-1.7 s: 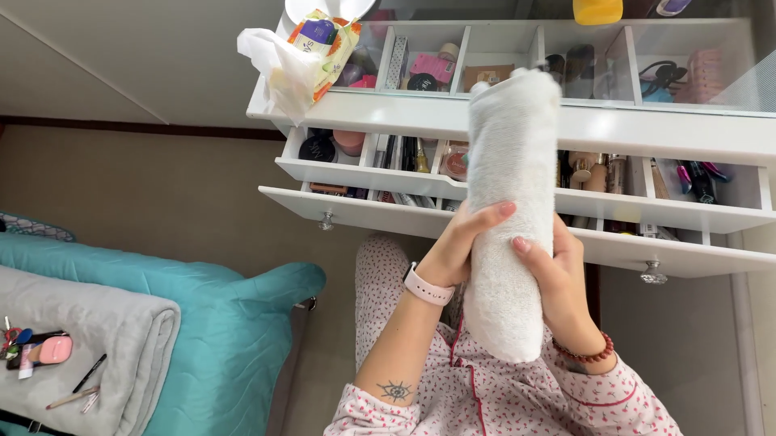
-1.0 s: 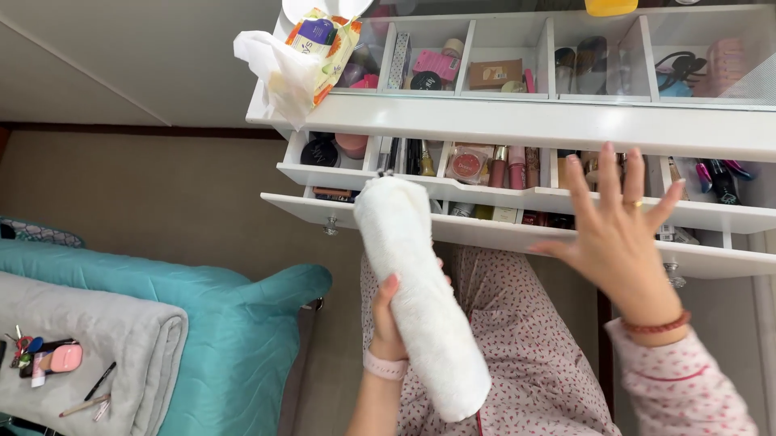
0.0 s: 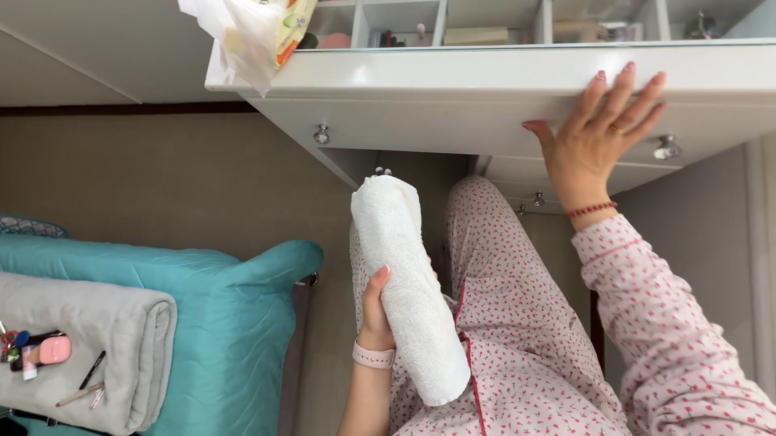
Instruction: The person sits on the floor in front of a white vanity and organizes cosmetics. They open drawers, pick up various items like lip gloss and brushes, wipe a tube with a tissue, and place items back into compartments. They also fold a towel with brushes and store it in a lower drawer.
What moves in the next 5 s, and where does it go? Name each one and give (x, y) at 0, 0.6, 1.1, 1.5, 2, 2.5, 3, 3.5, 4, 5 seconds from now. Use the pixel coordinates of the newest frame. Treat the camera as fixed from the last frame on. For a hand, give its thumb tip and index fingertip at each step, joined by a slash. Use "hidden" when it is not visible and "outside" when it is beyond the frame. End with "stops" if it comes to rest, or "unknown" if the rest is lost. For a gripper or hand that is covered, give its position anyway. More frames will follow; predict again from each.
rolled white towel: (409, 288) (478, 286) (491, 296) (486, 289) (473, 290) (565, 281) (518, 264) (519, 244) (523, 243) (530, 228)
wide white makeup drawer with dividers: (491, 127) (481, 160) stops
small white drawer with dark toiletries: (540, 195) (540, 195) (540, 215) (542, 232) (532, 268) (547, 264) (547, 264) (547, 264) (547, 264) (543, 238)
left hand: (383, 269)/(421, 257) (465, 273)/(485, 275) (471, 280)/(504, 290) (467, 270)/(501, 277) (455, 269)/(488, 268) (575, 258)/(560, 259) (533, 243)/(527, 239) (538, 232)/(506, 238) (508, 248)/(503, 236) (429, 277)/(434, 296)
right hand: (529, 135)/(601, 80) (558, 241)/(578, 211) (526, 248)/(528, 225) (518, 274)/(523, 247) (508, 326)/(514, 305) (576, 284)/(568, 261) (512, 266)/(529, 238) (509, 275)/(539, 245) (512, 283)/(536, 241) (543, 253)/(547, 251)

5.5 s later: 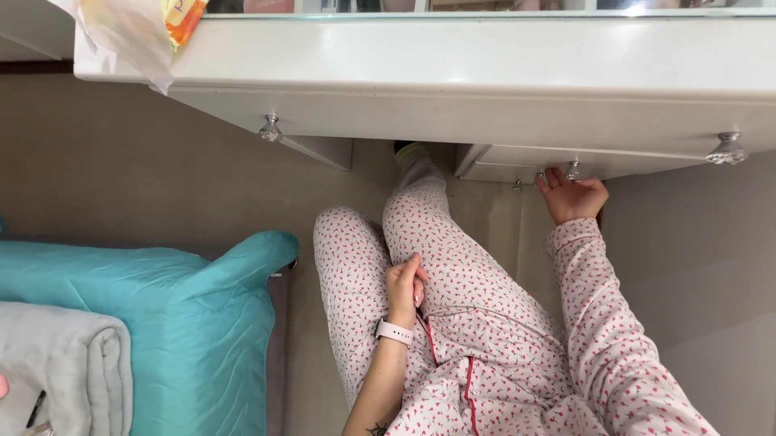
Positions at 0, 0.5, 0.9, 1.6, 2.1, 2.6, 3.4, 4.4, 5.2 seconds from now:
small white drawer with dark toiletries: (542, 172) (533, 151) stops
white tissue: (121, 36) (121, 36) (121, 36) (118, 11) (395, 249) (429, 245) (414, 253) (419, 255) (420, 256)
left hand: (417, 256)/(423, 280) (419, 247)/(428, 271) (421, 232)/(433, 252) (391, 239)/(406, 247) (373, 264)/(389, 250) (424, 237)/(429, 240) (408, 243)/(409, 248) (419, 242)/(422, 249) (419, 240)/(422, 248)
right hand: (581, 178)/(567, 164) (479, 211)/(475, 193) (340, 232)/(308, 191) (140, 92)/(99, 69) (358, 288)/(295, 263) outside outside outside outside

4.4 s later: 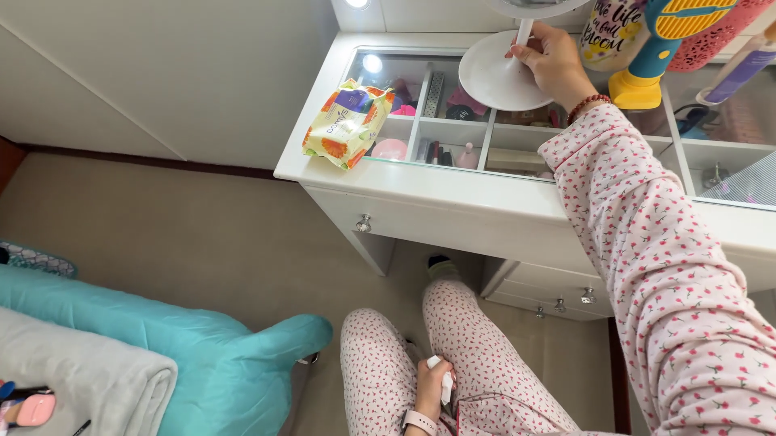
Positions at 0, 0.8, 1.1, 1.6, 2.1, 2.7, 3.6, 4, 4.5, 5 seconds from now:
white tissue: (443, 379) (443, 381) (447, 382) (433, 371) (440, 381) (445, 381) (410, 375) outside (437, 402) (442, 393)
round white stand mirror: (515, 48) (512, 50) (511, 53) (509, 34) (500, 36) (500, 50) (500, 50) hidden hidden hidden
floral Pomys wipes pack: (348, 124) (348, 124) (348, 124) (348, 124) (348, 124) (348, 124) (450, 330) (473, 393) (479, 410) (476, 396)
left hand: (448, 364)/(450, 372) (448, 362)/(450, 371) (450, 364)/(453, 372) (444, 364)/(446, 370) (447, 364)/(449, 372) (446, 365)/(449, 371) (393, 349)/(418, 332) (451, 407)/(456, 393) (450, 363)/(445, 371) (456, 354)/(449, 361)
right hand: (515, 47)/(514, 44) (506, 42)/(510, 44) (492, 69)/(508, 55) (483, 77)/(491, 66) (475, 74)/(495, 71) (413, 173)/(410, 126) (462, 362)/(449, 356) (504, 410)/(497, 391) (479, 359)/(491, 360) (491, 349)/(498, 360)

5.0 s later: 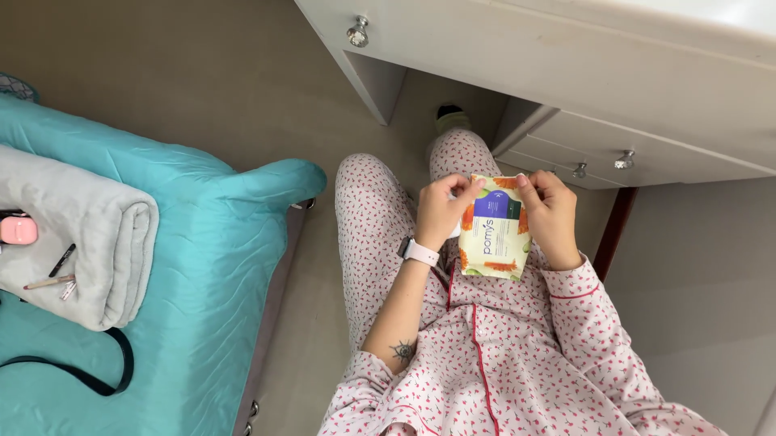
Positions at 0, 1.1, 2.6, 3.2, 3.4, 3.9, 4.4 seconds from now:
white tissue: (455, 229) hidden (439, 249) (444, 253) (442, 259) (427, 285) (423, 288)
floral Pomys wipes pack: (495, 226) (490, 231) (491, 219) (503, 164) (510, 178) (512, 229) (511, 233)
left hand: (477, 183)/(468, 192) (482, 199)/(472, 199) (477, 230)/(475, 211) (465, 200)/(473, 179) (466, 208)/(476, 188) (471, 242)/(484, 224) (456, 240)/(473, 227)
right hand: (520, 177)/(526, 191) (481, 232)/(496, 196) (503, 199)/(505, 179) (546, 160)/(546, 138) (568, 178)/(566, 148) (558, 227)/(534, 214) (566, 215)/(544, 213)

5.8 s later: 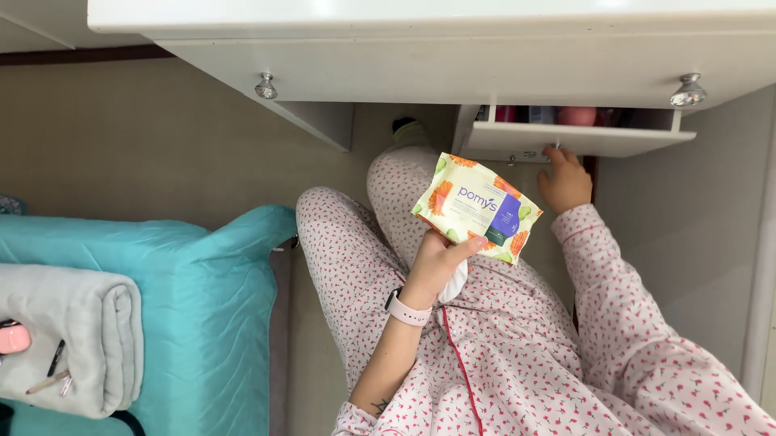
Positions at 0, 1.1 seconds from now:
small white drawer with spray bottles and palettes: (580, 133) (569, 195)
white tissue: (453, 282) (511, 287)
floral Pomys wipes pack: (477, 208) (530, 213)
left hand: (481, 243)/(481, 219) (538, 249)/(537, 220)
right hand: (543, 175)/(546, 152) (600, 215)/(558, 206)

